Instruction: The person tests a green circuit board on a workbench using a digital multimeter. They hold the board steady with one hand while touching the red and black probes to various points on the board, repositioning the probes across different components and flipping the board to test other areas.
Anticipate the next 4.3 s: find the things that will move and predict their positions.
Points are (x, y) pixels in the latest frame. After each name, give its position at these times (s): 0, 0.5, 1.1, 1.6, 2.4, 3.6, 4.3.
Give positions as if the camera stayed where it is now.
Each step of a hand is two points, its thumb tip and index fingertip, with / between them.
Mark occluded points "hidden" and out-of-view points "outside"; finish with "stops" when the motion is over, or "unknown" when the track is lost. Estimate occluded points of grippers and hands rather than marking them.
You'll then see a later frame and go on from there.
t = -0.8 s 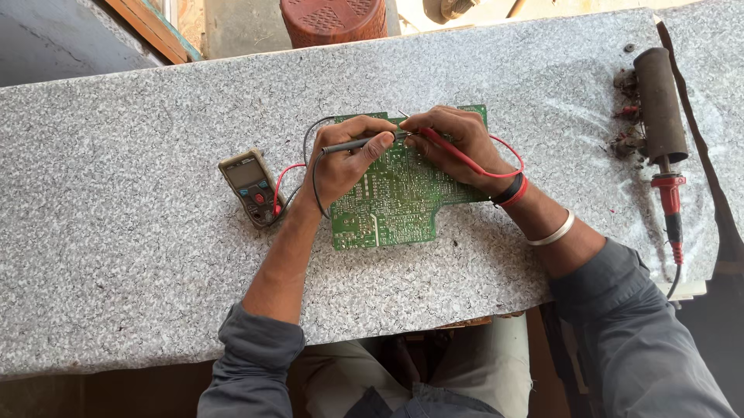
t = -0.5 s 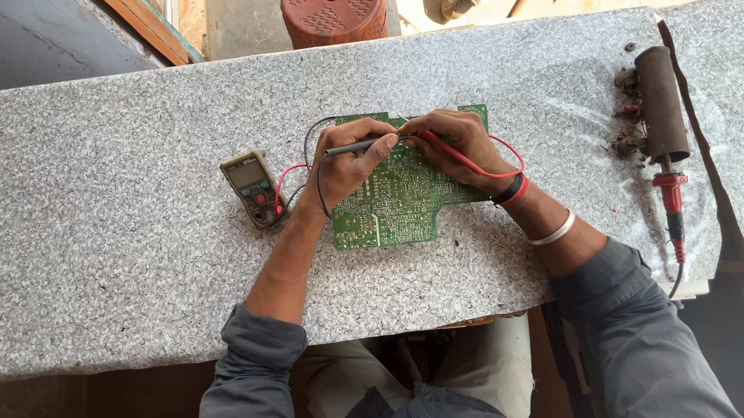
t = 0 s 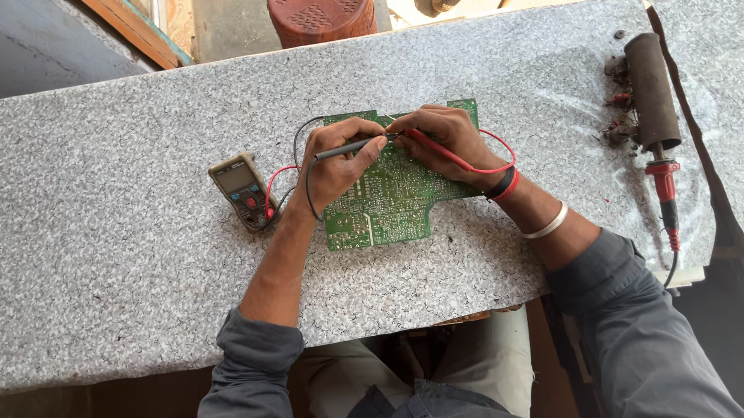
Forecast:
red multimeter probe: (435, 146) (434, 149) (426, 151) (428, 150) (434, 147) (457, 134) (458, 115)
left hand: (385, 142)/(381, 132) (382, 145)/(383, 132) (381, 150)/(380, 138) (383, 154)/(382, 137) (388, 156)/(389, 138) (380, 139)/(382, 115) (370, 131)/(372, 112)
right hand: (400, 144)/(393, 130) (403, 148)/(395, 132) (405, 151)/(395, 137) (403, 149)/(397, 135) (403, 144)/(397, 132) (419, 114)/(404, 104) (438, 89)/(412, 70)

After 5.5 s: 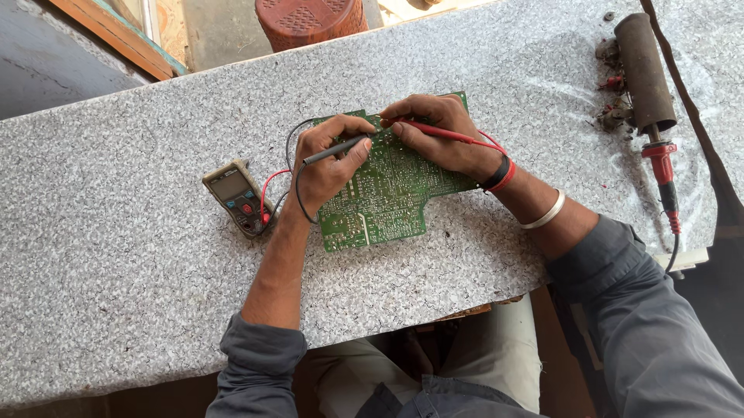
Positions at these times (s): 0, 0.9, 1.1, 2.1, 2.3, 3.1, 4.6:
black multimeter probe: (336, 149) (330, 153) (329, 152) (316, 137) (318, 139) (329, 135) (325, 138)
left hand: (369, 142)/(370, 130) (357, 139)/(359, 129) (358, 140)/(359, 131) (352, 129)/(360, 136) (359, 131)/(361, 137) (365, 128)/(366, 135) (351, 125)/(365, 137)
right hand: (394, 127)/(385, 117) (410, 141)/(408, 136) (409, 142)/(409, 137) (403, 136)/(402, 130) (405, 137)/(402, 130) (397, 107)/(387, 83) (393, 121)/(386, 104)

